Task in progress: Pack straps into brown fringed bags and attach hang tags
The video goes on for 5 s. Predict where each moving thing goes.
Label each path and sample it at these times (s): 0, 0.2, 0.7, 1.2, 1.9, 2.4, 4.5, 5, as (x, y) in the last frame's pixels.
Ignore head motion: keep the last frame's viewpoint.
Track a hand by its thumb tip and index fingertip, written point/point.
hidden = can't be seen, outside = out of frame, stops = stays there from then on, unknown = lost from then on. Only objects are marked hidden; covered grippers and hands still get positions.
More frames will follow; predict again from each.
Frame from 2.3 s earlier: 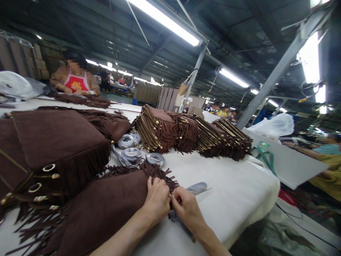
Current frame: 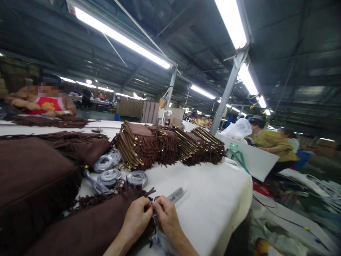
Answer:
brown fringed bag: (91, 229) (79, 242) (80, 246) (78, 245) (79, 243) (84, 246) hidden hidden
brown fringed bag: (32, 174) (32, 174) (32, 174) (32, 174) (32, 174) (32, 174) (24, 178) (39, 180)
kraft hang tag with string: hidden hidden (162, 225) (158, 206) (152, 216) (150, 205) hidden hidden
left hand: (151, 207)/(151, 213) (150, 209)/(150, 213) (147, 202)/(148, 203) (150, 200)/(149, 202) (153, 206)/(150, 209) (146, 205)/(150, 195) outside (5, 192)/(14, 194)
right hand: (155, 202)/(156, 210) (155, 202)/(157, 211) (157, 215)/(157, 211) (159, 207)/(155, 204) (153, 204)/(151, 211) (160, 201)/(156, 204) unknown

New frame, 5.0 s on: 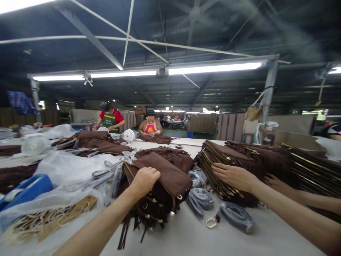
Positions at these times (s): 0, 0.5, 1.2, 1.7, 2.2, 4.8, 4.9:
brown fringed bag: (165, 176) outside outside outside outside outside outside
left hand: (156, 178)/(158, 180) outside outside outside (78, 238)/(83, 245) outside outside

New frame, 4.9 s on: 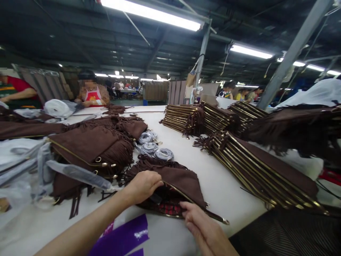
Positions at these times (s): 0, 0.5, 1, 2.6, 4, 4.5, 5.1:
brown fringed bag: (172, 188) (165, 186) (160, 184) (164, 183) (168, 182) (169, 183) (171, 181)
coiled strap wrapped in plastic: (164, 154) (164, 154) (164, 154) (164, 154) (123, 146) (125, 172) (123, 176)
left hand: (162, 182)/(156, 189) (160, 171)/(156, 178) (154, 168)/(152, 174) (145, 194)/(144, 194) (129, 152)/(123, 152) (129, 193)/(134, 194) (142, 176)/(145, 179)
right hand: (189, 220)/(186, 228) (183, 190)/(180, 197) (153, 188)/(155, 196) (152, 189)/(153, 198) (151, 196)/(153, 200) (150, 195)/(152, 203) (153, 183)/(156, 193)

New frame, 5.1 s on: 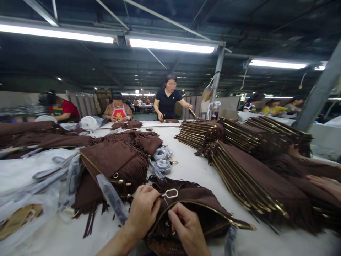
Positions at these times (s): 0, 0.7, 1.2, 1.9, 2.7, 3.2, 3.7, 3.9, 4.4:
brown fringed bag: (189, 212) (193, 212) (189, 214) (188, 215) (189, 214) (188, 217) (180, 213) (176, 219) (186, 223)
coiled strap wrapped in plastic: (139, 197) (137, 204) (137, 206) (140, 208) (140, 209) (140, 209) (142, 212) (142, 212) (148, 196)
left hand: (157, 199)/(159, 203) (162, 208)/(172, 206) (166, 195)/(167, 203) (170, 213)/(172, 222) (170, 214)/(170, 223) (166, 212)/(169, 215) (125, 205)/(122, 215) (124, 205)/(124, 213) (132, 248)/(129, 247)
right hand: (168, 210)/(172, 225) (169, 212)/(173, 226) (177, 223)/(178, 227) (178, 213)/(180, 209) (176, 214)/(178, 215) (177, 215)/(174, 211) (202, 211)/(197, 211) (179, 210)/(178, 212) (150, 206)/(153, 194)

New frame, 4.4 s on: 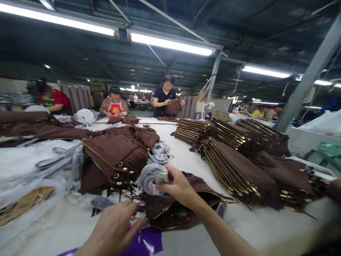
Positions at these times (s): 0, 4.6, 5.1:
kraft hang tag with string: hidden (39, 191) (132, 187)
left hand: (140, 219)/(136, 220) (43, 188)/(64, 183) (136, 188)/(139, 193)

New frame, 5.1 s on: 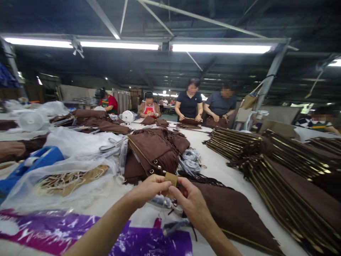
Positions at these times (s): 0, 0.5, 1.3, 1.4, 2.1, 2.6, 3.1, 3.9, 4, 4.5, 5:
brown fringed bag: (232, 213) (232, 213) (232, 213) (232, 213) (224, 203) (221, 193) (225, 195) (227, 195) (227, 195) (224, 195) (222, 196)
kraft hang tag with string: (170, 183) (195, 181) (217, 196) (216, 201) (215, 202) (214, 202) (220, 201) stops
left hand: (175, 184)/(175, 191) (183, 202)/(184, 214) (175, 213)/(170, 217) (174, 215)/(171, 220) (178, 198)/(176, 202) (178, 199)/(176, 201) (183, 210)/(182, 211) (175, 206)/(181, 209) (175, 208)/(181, 210) (177, 203)/(178, 207) (174, 199)/(177, 202)
right hand: (171, 186)/(172, 185) (195, 177)/(195, 183) (217, 191)/(218, 200) (217, 196)/(218, 201) (183, 198)/(184, 203) (182, 195)/(181, 199) (191, 193)/(191, 200) (194, 203)/(191, 207) (194, 203)/(191, 207) (193, 202)/(190, 207) (188, 201)/(187, 205)

